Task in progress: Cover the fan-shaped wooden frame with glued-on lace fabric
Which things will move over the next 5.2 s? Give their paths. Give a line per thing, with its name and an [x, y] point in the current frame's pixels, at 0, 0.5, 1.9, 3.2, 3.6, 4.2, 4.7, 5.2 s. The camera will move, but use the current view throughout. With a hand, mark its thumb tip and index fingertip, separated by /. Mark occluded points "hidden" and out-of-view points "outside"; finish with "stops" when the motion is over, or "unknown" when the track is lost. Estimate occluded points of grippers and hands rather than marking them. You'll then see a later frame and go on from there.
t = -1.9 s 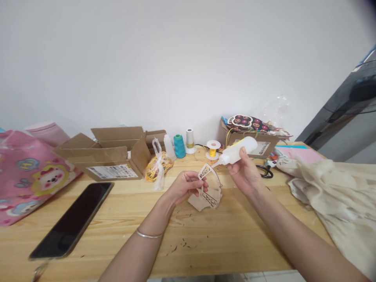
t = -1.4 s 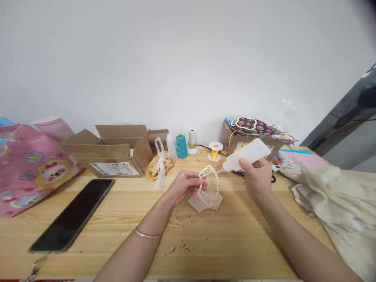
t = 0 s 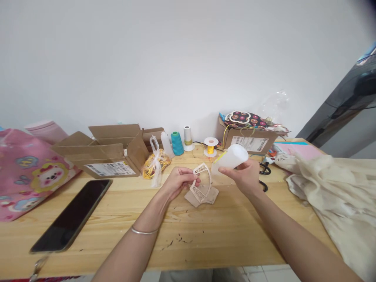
white plastic glue bottle with yellow label: [231, 159] [231, 159] [230, 162] [230, 164] [230, 164] [228, 167] [228, 165] [227, 169]
fan-shaped wooden lattice frame: [201, 181] [201, 179] [201, 180] [200, 176] [200, 176] [198, 174] stops
left hand: [199, 177]/[198, 178] [198, 175]/[195, 178] [198, 176]/[195, 179] [196, 172]/[195, 175] [196, 173]/[196, 175] [195, 171]/[195, 173] stops
right hand: [219, 169]/[223, 163] [218, 171]/[222, 160] [218, 174]/[222, 167] [218, 174]/[222, 167] [217, 175]/[222, 167] [216, 177]/[220, 170] [215, 176]/[219, 168] [212, 180]/[217, 170]

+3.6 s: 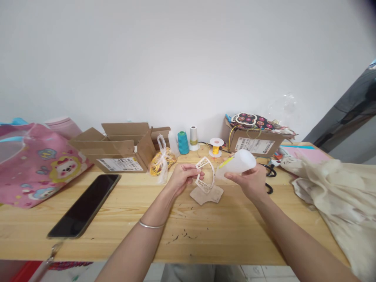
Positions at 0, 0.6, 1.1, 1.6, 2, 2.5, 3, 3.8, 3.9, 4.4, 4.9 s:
white plastic glue bottle with yellow label: [237, 164] [234, 167] [235, 165] [233, 168] [236, 166] [234, 168] [230, 171] [238, 158] [237, 158] [239, 158] [245, 157]
fan-shaped wooden lattice frame: [206, 175] [204, 172] [204, 172] [203, 171] [205, 172] [203, 169] [202, 169] [192, 157] [192, 156] [195, 158] [202, 162]
left hand: [202, 171]/[202, 173] [201, 170]/[201, 171] [201, 169]/[200, 170] [199, 168]/[199, 170] [200, 169]/[200, 171] [198, 167]/[198, 169] [199, 167]/[199, 169] [188, 161]/[188, 159] [188, 161]/[188, 159] [193, 164]/[191, 163] [202, 166]/[191, 154]
right hand: [224, 173]/[228, 166] [222, 175]/[227, 169] [221, 175]/[226, 167] [218, 178]/[224, 169] [222, 175]/[226, 167] [219, 179]/[224, 173] [216, 183]/[221, 174] [236, 157]/[234, 156] [235, 158]/[233, 157] [237, 157]/[235, 155] [238, 159]/[241, 154]

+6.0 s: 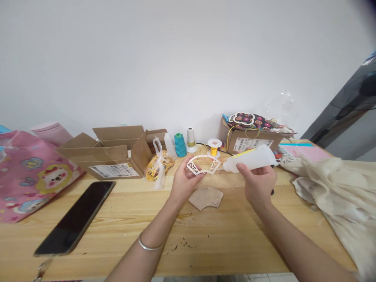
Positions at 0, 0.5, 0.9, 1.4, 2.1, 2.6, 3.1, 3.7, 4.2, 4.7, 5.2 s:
white plastic glue bottle with yellow label: [249, 160] [253, 159] [251, 160] [253, 158] [248, 160] [252, 158] [249, 160] [247, 162] [244, 164] stops
left hand: [205, 174]/[194, 156] [205, 174]/[194, 158] [203, 175]/[196, 158] [203, 175]/[198, 160] [204, 175]/[198, 160] [205, 176]/[199, 161] [205, 175]/[198, 161] [205, 175]/[198, 161] [205, 176]/[198, 161] [210, 181]/[201, 161] [209, 180]/[201, 161]
right hand: [237, 164]/[245, 153] [239, 162]/[250, 152] [235, 162]/[246, 155] [239, 159]/[248, 155] [234, 162]/[245, 156] [236, 161]/[247, 154] [234, 165]/[244, 157] [232, 168]/[241, 160] [230, 170]/[239, 162] [229, 171]/[238, 159] [230, 170]/[240, 163]

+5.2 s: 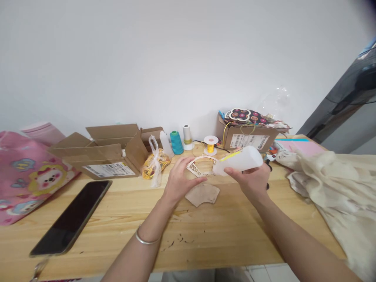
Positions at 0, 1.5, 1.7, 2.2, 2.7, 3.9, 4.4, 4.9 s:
white plastic glue bottle with yellow label: [238, 161] [238, 162] [234, 166] [240, 162] [232, 168] [231, 153] [224, 157] [219, 155]
fan-shaped wooden lattice frame: [203, 165] [204, 166] [205, 166] [205, 166] [204, 168] [205, 167] [184, 155] [178, 162]
left hand: [205, 177]/[196, 159] [207, 178]/[197, 159] [207, 177]/[200, 159] [207, 178]/[199, 159] [209, 179]/[202, 161] [205, 179]/[196, 160] [187, 166]/[176, 152] [178, 172]/[168, 159]
right hand: [225, 166]/[235, 159] [222, 167]/[234, 157] [220, 169]/[231, 160] [222, 168]/[234, 157] [216, 174]/[226, 157] [233, 154]/[225, 144] [225, 153]/[225, 158] [209, 162]/[208, 170]

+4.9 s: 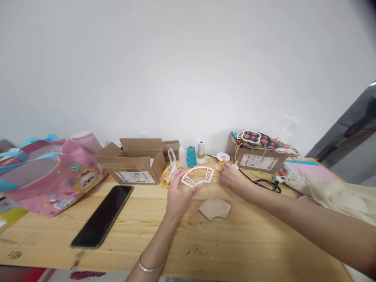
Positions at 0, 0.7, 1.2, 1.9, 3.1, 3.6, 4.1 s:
fan-shaped wooden lattice frame: [197, 175] [206, 191] [210, 198] [213, 206] [231, 193] [219, 204] [216, 206]
left hand: [198, 185]/[189, 172] [201, 200]/[215, 188] [207, 206]/[220, 194] [212, 219]/[207, 195] unknown
right hand: [222, 177]/[221, 184] [206, 203]/[214, 182] [212, 208]/[217, 190] [220, 215]/[220, 202] [236, 206]/[230, 197] [226, 211]/[222, 196] [224, 214]/[220, 198]

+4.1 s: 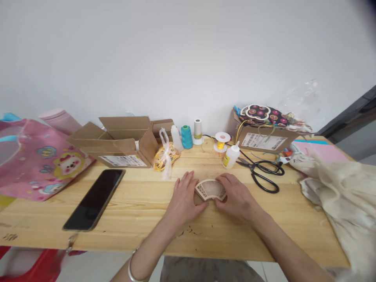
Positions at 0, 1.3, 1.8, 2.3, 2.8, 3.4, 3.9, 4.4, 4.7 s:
fan-shaped beige backing panel: [210, 190] [210, 190] [210, 190] [210, 190] [210, 190] [213, 187] [214, 188] [217, 184] [220, 189]
right hand: [219, 197]/[215, 181] [216, 197]/[213, 183] [216, 197]/[213, 183] [217, 197]/[213, 181] [227, 193]/[225, 176] [226, 198]/[228, 176] [224, 197]/[227, 177] [234, 192]/[235, 173] [233, 193]/[236, 178]

